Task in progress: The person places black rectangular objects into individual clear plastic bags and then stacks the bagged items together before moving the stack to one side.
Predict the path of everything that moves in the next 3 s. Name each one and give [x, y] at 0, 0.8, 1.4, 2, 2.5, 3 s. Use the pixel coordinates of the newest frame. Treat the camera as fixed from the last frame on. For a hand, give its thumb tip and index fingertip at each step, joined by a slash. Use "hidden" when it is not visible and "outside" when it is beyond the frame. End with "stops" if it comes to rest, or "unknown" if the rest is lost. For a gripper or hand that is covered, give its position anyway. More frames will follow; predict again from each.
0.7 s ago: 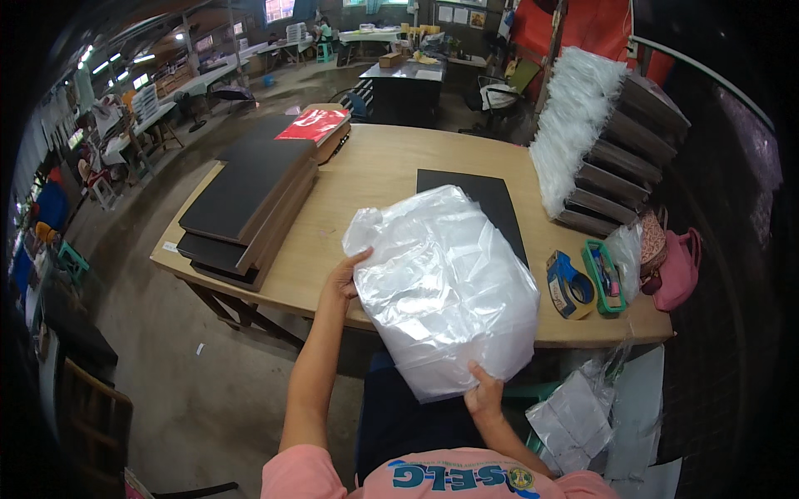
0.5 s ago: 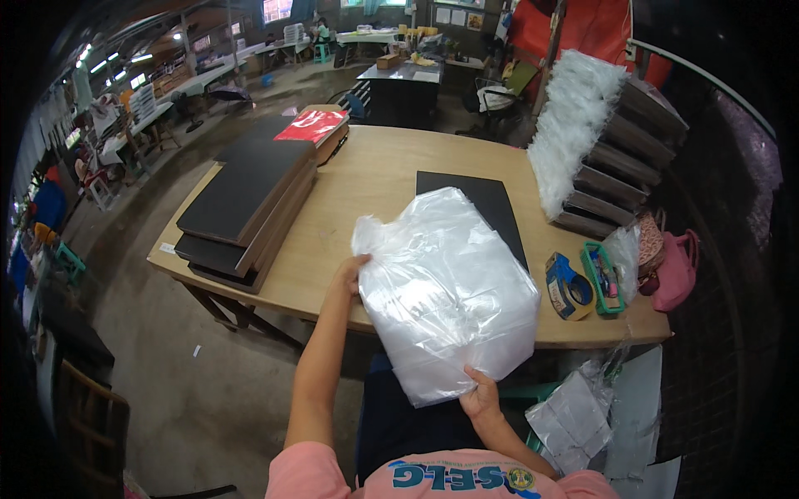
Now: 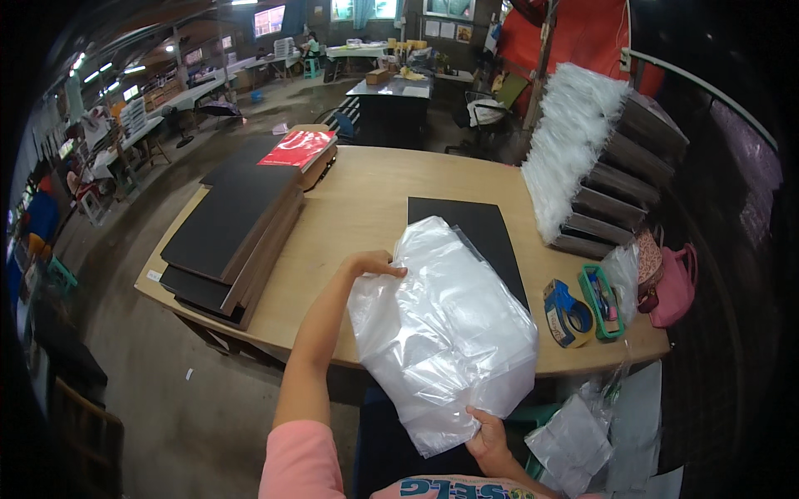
bundle of clear plastic bags: [444, 334] [428, 357] [450, 316] [459, 316] [458, 322] [462, 324]
left hand: [406, 278]/[396, 264] [370, 316]/[377, 302] [398, 265]/[379, 220] [451, 360]/[450, 357] [442, 289]/[430, 281] [409, 260]/[397, 257]
right hand: [469, 409]/[470, 392] [472, 421]/[470, 402] [499, 393]/[506, 370] [496, 397]/[497, 387] [485, 406]/[489, 396] [492, 397]/[496, 387]

